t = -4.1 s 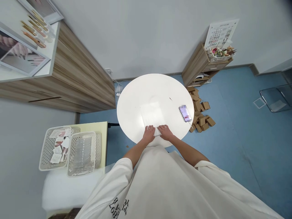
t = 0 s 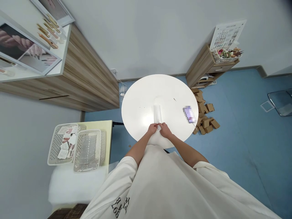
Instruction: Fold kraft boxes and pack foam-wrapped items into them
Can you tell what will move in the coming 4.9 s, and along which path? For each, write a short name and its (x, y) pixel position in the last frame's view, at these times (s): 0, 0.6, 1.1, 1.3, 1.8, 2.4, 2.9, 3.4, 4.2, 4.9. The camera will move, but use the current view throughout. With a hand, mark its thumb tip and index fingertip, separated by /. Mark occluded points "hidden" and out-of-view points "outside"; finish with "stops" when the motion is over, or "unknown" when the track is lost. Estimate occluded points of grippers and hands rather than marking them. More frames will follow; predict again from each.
white foam-wrapped item: (158, 120) (159, 121) (157, 124) (157, 122) (157, 121) (157, 122) (143, 121) (132, 118) stops
left hand: (157, 127)/(159, 126) (156, 129)/(159, 122) (158, 134)/(158, 128) (156, 131)/(155, 123) (156, 132)/(156, 122) (155, 131)/(155, 123) (141, 130)/(140, 123) (130, 130)/(132, 123) (136, 140)/(137, 133) (126, 182)/(123, 174)
right hand: (162, 130)/(159, 124) (163, 132)/(159, 124) (161, 132)/(159, 130) (160, 126)/(160, 126) (160, 123)/(159, 119) (159, 128)/(158, 121) (144, 127)/(143, 121) (134, 124)/(133, 119) (146, 137)/(145, 131) (135, 172)/(132, 166)

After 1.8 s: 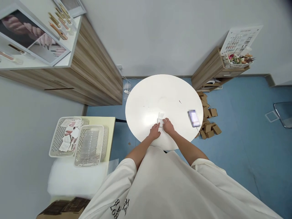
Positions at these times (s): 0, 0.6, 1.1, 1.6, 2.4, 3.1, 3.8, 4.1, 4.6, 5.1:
white foam-wrapped item: (160, 122) (160, 123) (146, 121) (135, 117) stops
brown kraft mailer box: outside outside outside outside outside outside (69, 212) (67, 215) outside outside
left hand: (159, 133)/(160, 123) (158, 132)/(159, 124) (144, 130)/(143, 122) (132, 129)/(136, 122) (139, 139)/(140, 133) (126, 181)/(124, 172) outside outside outside outside
right hand: (164, 125)/(163, 120) (162, 130)/(162, 122) (147, 127)/(146, 121) (137, 124)/(136, 118) (149, 138)/(148, 131) (136, 172)/(133, 165) outside outside outside outside

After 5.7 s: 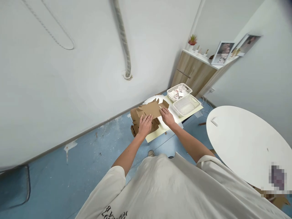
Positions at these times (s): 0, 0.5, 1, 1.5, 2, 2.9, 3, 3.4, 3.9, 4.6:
brown kraft mailer box: (152, 110) (198, 112) (245, 139) (248, 145) (242, 139) stops
left hand: (150, 122)/(154, 116) (195, 124)/(202, 118) (239, 145)/(248, 143) (238, 144)/(244, 147) (233, 140)/(234, 140) (238, 143)/(244, 142) (237, 143)/(244, 142) (238, 143)/(242, 142) (238, 141)/(242, 141) (228, 135)/(231, 133)
right hand: (163, 114)/(159, 109) (211, 123)/(209, 117) (259, 155)/(255, 149) (256, 160)/(251, 157) (245, 150)/(241, 149) (259, 143)/(255, 143) (261, 143)/(256, 142) (264, 145)/(258, 145) (243, 148)/(249, 141) (243, 147)/(250, 141)

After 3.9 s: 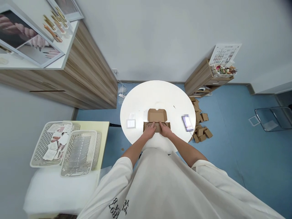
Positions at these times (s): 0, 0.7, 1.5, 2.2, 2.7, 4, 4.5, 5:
left hand: (154, 133)/(157, 128) (146, 132)/(148, 125) (151, 133)/(153, 128) (152, 132)/(154, 125) (151, 132)/(154, 125) (151, 132)/(153, 126) (150, 129)/(152, 124) (131, 124)/(125, 122)
right hand: (161, 133)/(160, 121) (160, 133)/(160, 120) (160, 133)/(160, 120) (160, 133)/(160, 121) (169, 130)/(171, 127) (162, 133)/(163, 127) (164, 132)/(161, 122) (163, 132)/(161, 122)

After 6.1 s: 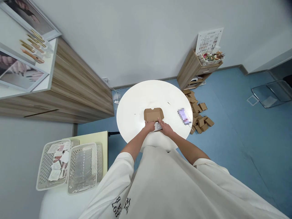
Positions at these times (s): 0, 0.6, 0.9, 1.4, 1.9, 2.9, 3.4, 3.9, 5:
left hand: (154, 127)/(156, 123) (153, 132)/(156, 130) (152, 134)/(156, 130) (146, 120)/(144, 117) (141, 115)/(146, 118) (147, 132)/(148, 126) (147, 128)/(145, 120) (146, 120)/(146, 116) (145, 123)/(142, 114)
right hand: (162, 130)/(158, 119) (162, 130)/(158, 120) (161, 131)/(158, 121) (163, 117)/(162, 115) (166, 113)/(161, 116) (159, 130)/(159, 125) (161, 126)/(161, 118) (161, 119)/(160, 115) (158, 121)/(161, 112)

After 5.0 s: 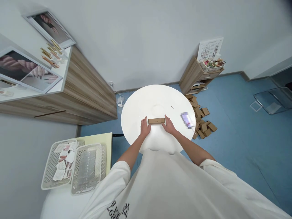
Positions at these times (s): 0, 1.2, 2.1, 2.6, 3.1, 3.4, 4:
brown kraft mailer box: (156, 121) (159, 133) (209, 120) (225, 119) hidden hidden hidden
left hand: (149, 126)/(147, 117) (155, 142)/(152, 133) (207, 129)/(203, 118) (211, 122)/(207, 113) (205, 126)/(200, 117) (198, 129)/(194, 121) (171, 143)/(166, 134)
right hand: (162, 124)/(165, 115) (164, 138)/(165, 133) (219, 126)/(217, 121) (222, 126)/(219, 121) (218, 126)/(214, 122) (210, 127)/(206, 122) (181, 136)/(178, 131)

